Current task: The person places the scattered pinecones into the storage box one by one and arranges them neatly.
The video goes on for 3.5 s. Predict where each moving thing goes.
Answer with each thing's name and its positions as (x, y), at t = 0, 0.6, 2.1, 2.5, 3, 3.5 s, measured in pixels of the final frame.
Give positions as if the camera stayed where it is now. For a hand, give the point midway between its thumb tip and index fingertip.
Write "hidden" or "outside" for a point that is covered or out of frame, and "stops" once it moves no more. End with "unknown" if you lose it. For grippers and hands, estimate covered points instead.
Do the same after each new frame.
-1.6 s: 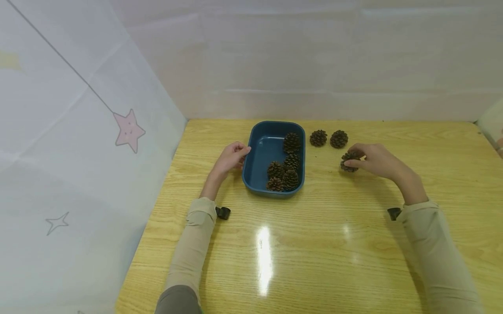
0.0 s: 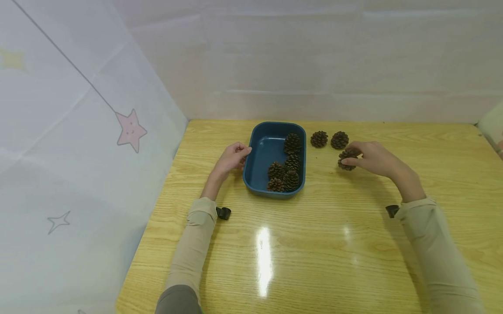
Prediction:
brown pinecone with open scales: (348, 160) (346, 159) (334, 157) (330, 156) (324, 153) (317, 151)
right hand: (336, 156) (334, 155) (322, 154) (319, 153) (313, 150) (306, 148)

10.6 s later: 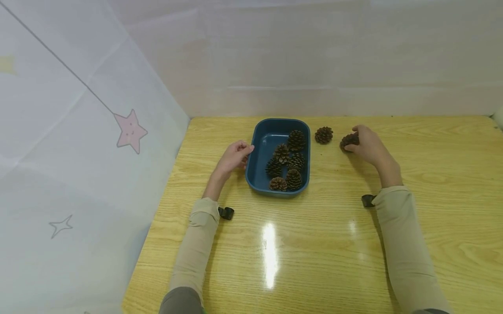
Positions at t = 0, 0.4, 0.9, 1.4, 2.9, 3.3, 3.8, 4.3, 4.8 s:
round brown pinecone: (350, 141) (350, 141) (350, 140) (348, 140) (350, 134) (348, 131) (344, 130) stops
right hand: (342, 138) (341, 141) (339, 140) (337, 139) (338, 134) (337, 131) (334, 129) (333, 126) (328, 124)

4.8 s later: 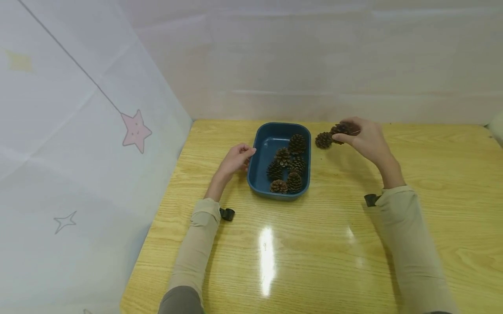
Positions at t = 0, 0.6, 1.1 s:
round brown pinecone: (342, 133) (338, 128) (332, 127)
right hand: (329, 129) (325, 123) (320, 125)

